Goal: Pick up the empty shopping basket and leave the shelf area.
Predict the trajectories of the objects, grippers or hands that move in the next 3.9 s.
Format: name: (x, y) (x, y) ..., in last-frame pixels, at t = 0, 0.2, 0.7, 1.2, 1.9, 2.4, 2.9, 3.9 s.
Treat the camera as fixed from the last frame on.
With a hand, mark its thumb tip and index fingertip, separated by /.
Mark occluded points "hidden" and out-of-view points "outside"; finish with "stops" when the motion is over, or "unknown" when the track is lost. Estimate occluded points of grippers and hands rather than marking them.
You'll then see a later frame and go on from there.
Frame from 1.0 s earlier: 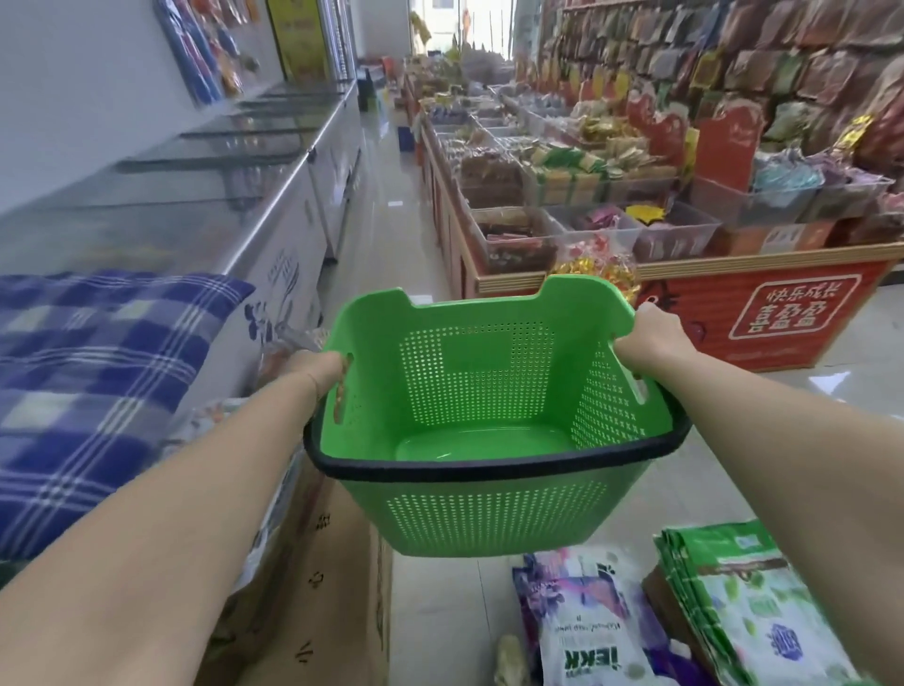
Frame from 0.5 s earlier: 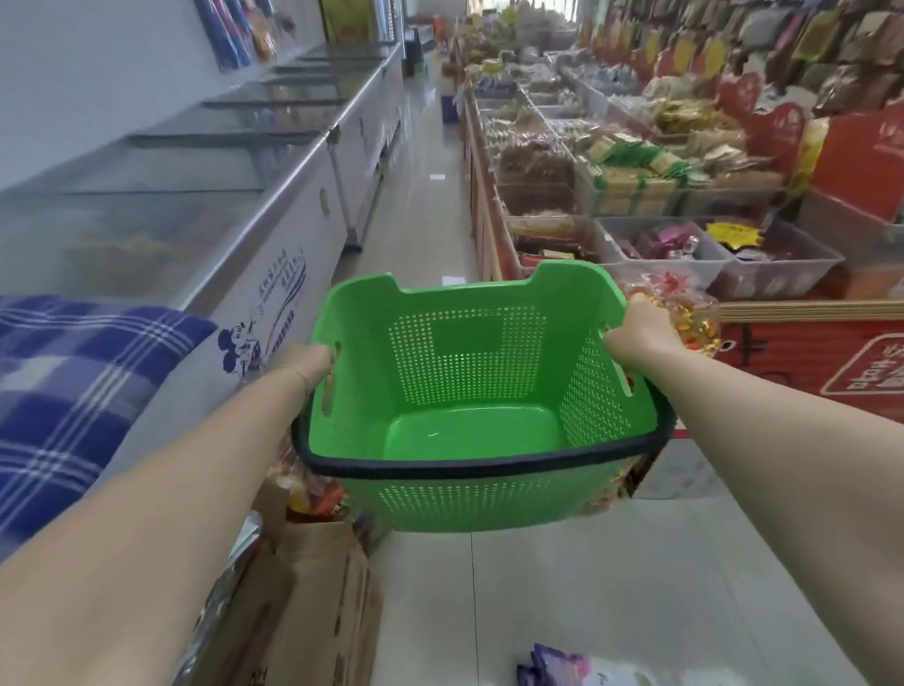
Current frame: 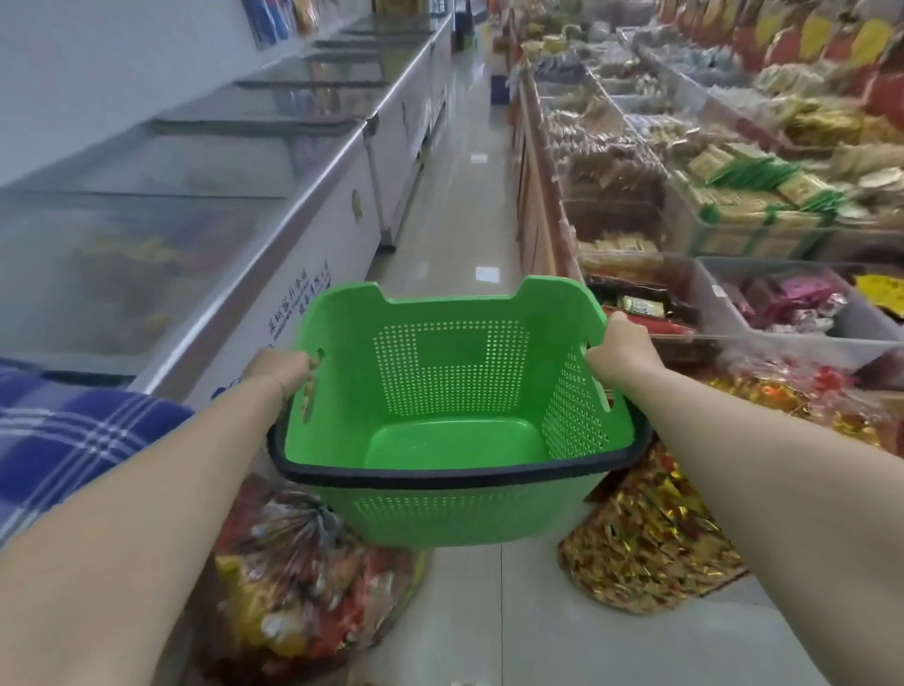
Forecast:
green plastic shopping basket: (455, 413) (446, 344) (456, 249) (450, 203) (469, 154) (473, 134) (470, 126) (475, 158)
left hand: (309, 362)/(299, 380) (316, 313)/(309, 327) (365, 231)/(360, 243) (378, 191)/(374, 199) (417, 148)/(409, 155) (427, 129)/(422, 135) (431, 122)/(426, 129) (447, 153)/(440, 159)
right hand: (604, 353)/(615, 318) (572, 299)/(584, 271) (539, 215)/(546, 201) (513, 175)/(520, 165) (519, 139)/(524, 133) (516, 123)/(521, 118) (509, 117)/(514, 114) (506, 156)/(510, 159)

